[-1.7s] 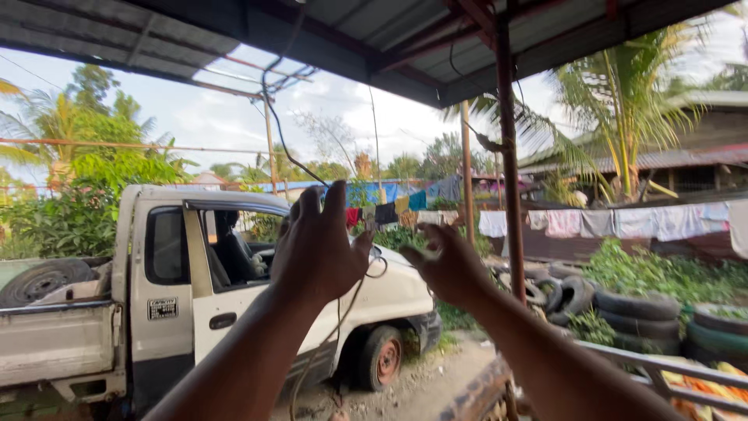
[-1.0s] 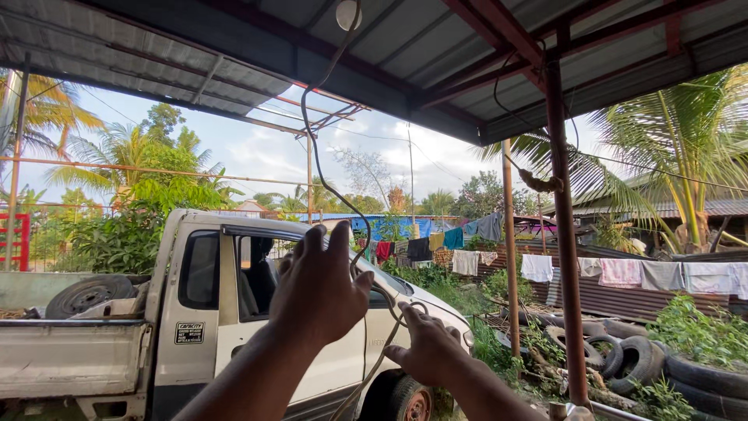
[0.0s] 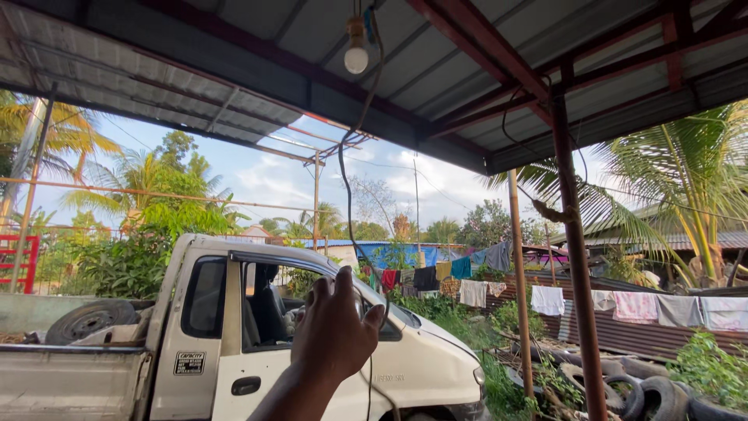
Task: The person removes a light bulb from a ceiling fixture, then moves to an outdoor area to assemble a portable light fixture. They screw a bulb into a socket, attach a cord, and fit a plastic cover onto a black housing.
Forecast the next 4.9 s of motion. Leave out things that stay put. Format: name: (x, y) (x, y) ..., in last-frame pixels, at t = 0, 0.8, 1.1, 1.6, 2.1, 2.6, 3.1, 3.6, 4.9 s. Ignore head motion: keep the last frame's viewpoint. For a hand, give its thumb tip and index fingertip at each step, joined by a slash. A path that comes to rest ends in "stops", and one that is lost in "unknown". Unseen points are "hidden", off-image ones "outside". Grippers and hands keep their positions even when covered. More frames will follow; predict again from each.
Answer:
light bulb with socket and long cord: (356, 42) outside outside outside outside (441, 155) (589, 142) (693, 168) hidden
left hand: (380, 309)/(342, 268) (379, 219)/(354, 216) (393, 233)/(389, 236) (402, 327)/(397, 328) (431, 187)/(378, 175) (431, 200)/(427, 203) (490, 246)/(480, 243) (492, 279)/(494, 260) outside
right hand: outside/(409, 389) (468, 366)/(469, 359) (490, 307)/(481, 314) (448, 185)/(434, 201) (424, 268)/(412, 284) (481, 247)/(448, 250) (520, 112)/(491, 133) (615, 100)/(531, 140) unknown

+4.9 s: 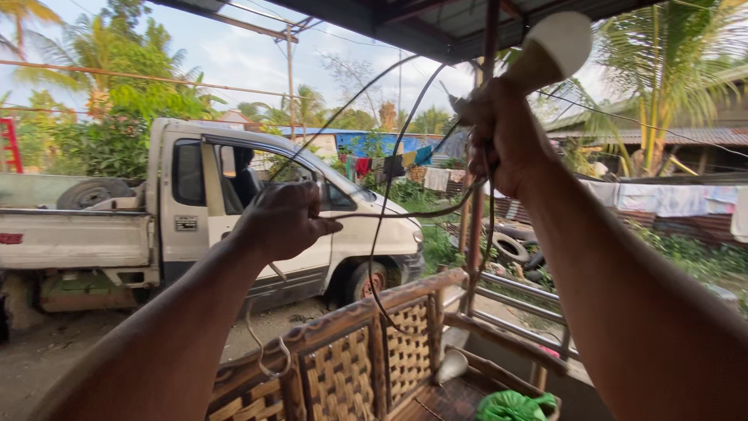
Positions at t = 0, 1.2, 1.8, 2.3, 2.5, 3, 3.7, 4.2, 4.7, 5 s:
light bulb with socket and long cord: (529, 68) outside outside hidden hidden hidden hidden hidden hidden hidden
left hand: (334, 233)/(306, 221) (675, 331)/(584, 319) outside outside outside unknown
right hand: (479, 90)/(475, 116) outside outside unknown

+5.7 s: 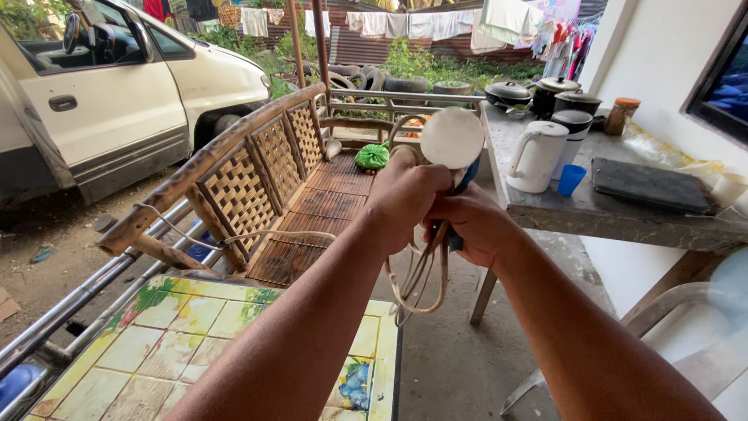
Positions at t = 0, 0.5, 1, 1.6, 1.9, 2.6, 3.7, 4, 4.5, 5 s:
light bulb with socket and long cord: (451, 161) (514, 182) (539, 135) (581, 126) (582, 136) (458, 255) (325, 282) (342, 280) (414, 348) outside
left hand: (451, 172)/(455, 175) (489, 194)/(492, 191) (415, 227)/(418, 229) (361, 226)/(349, 236) (262, 250)/(256, 255) (268, 182)/(283, 181) (310, 346)/(321, 278) (277, 348)/(282, 334) (236, 348)/(206, 348) (254, 372)/(223, 371)
right hand: (418, 208)/(419, 199) (465, 205)/(466, 203) (488, 158)/(483, 153) (521, 153)/(525, 153) (534, 157)/(538, 157) (444, 260)/(457, 237) (323, 272)/(336, 273) (327, 285)/(338, 285) (380, 346)/(393, 342) (298, 413)/(313, 407)

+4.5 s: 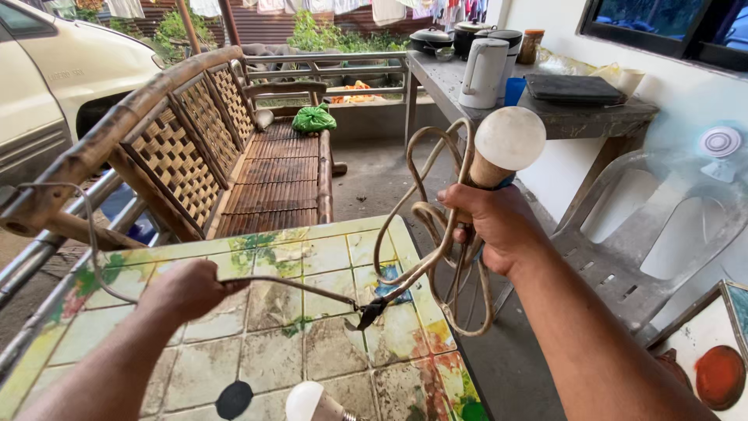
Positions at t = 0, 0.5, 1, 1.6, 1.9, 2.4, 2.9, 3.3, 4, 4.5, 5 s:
light bulb with socket and long cord: (490, 171) (393, 296) outside (219, 411) outside outside outside outside stops
left hand: (251, 282)/(211, 295) (293, 284)/(256, 291) (273, 354)/(249, 340) (204, 379)/(204, 341) (216, 399)/(213, 377) (186, 403)/(193, 360) (177, 404)/(181, 364) (277, 365)/(255, 310) (565, 365)/(551, 314) (630, 399)/(606, 332) (613, 343)/(597, 289)
right hand: (445, 194)/(453, 189) (376, 284)/(387, 277) (282, 402)/(301, 366) (263, 390)/(290, 323) (279, 363)/(310, 317) (277, 367)/(315, 335) (282, 389)/(316, 356) (349, 357)/(390, 318) (653, 390)/(702, 378) outside outside

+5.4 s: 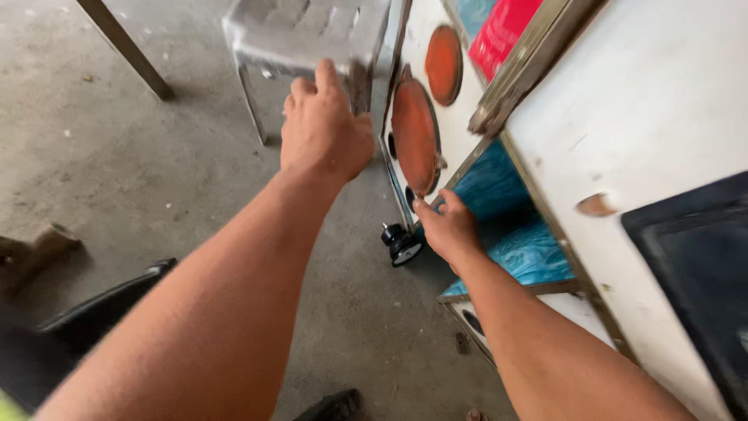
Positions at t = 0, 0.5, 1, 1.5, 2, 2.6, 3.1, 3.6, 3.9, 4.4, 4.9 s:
black lamp housing: (401, 243) (401, 243) (401, 243) (399, 241) (398, 246) (379, 244) (310, 151) (97, 53) hidden hidden hidden
left hand: (365, 121)/(328, 68) (386, 187)/(370, 145) (372, 212)/(359, 167) (375, 230)/(363, 188) (365, 235)/(353, 195) (349, 218)/(340, 186) (252, 179)/(236, 72) (55, 198)/outside unknown
right hand: (415, 203)/(440, 191) (414, 231)/(436, 219) (402, 242)/(421, 232) (400, 249)/(413, 242) (396, 258)/(402, 254) (395, 247)/(396, 245) (348, 135)/(346, 133) outside unknown

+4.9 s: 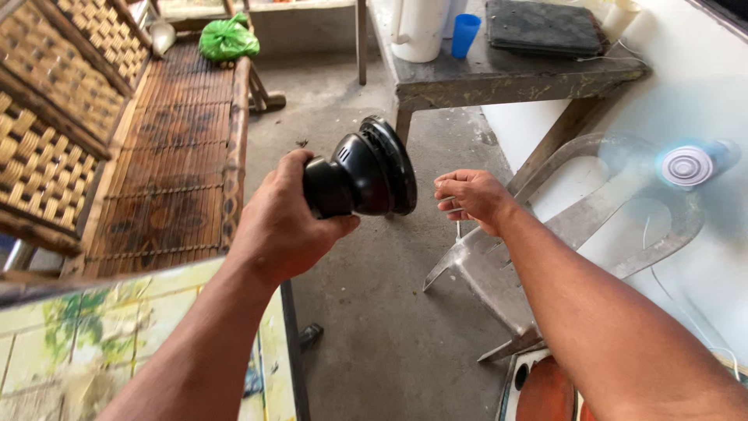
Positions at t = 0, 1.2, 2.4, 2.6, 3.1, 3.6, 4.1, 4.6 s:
black lamp housing: (362, 174) (462, 105) (496, 135) (494, 159) (482, 191) (475, 208) (472, 220) (461, 231)
left hand: (351, 221)/(309, 157) (443, 127)/(436, 85) (474, 145)/(487, 121) (473, 169)/(480, 147) (465, 201)/(474, 178) (460, 216)/(468, 195) (458, 226)/(465, 209) (450, 237)/(455, 219)
right hand: (437, 183)/(434, 185) (489, 144)/(500, 148) (504, 185)/(521, 200) (497, 196)/(512, 210) (476, 228)/(489, 238) (472, 235)/(487, 245) (471, 260)/(488, 271) (471, 269)/(488, 282)

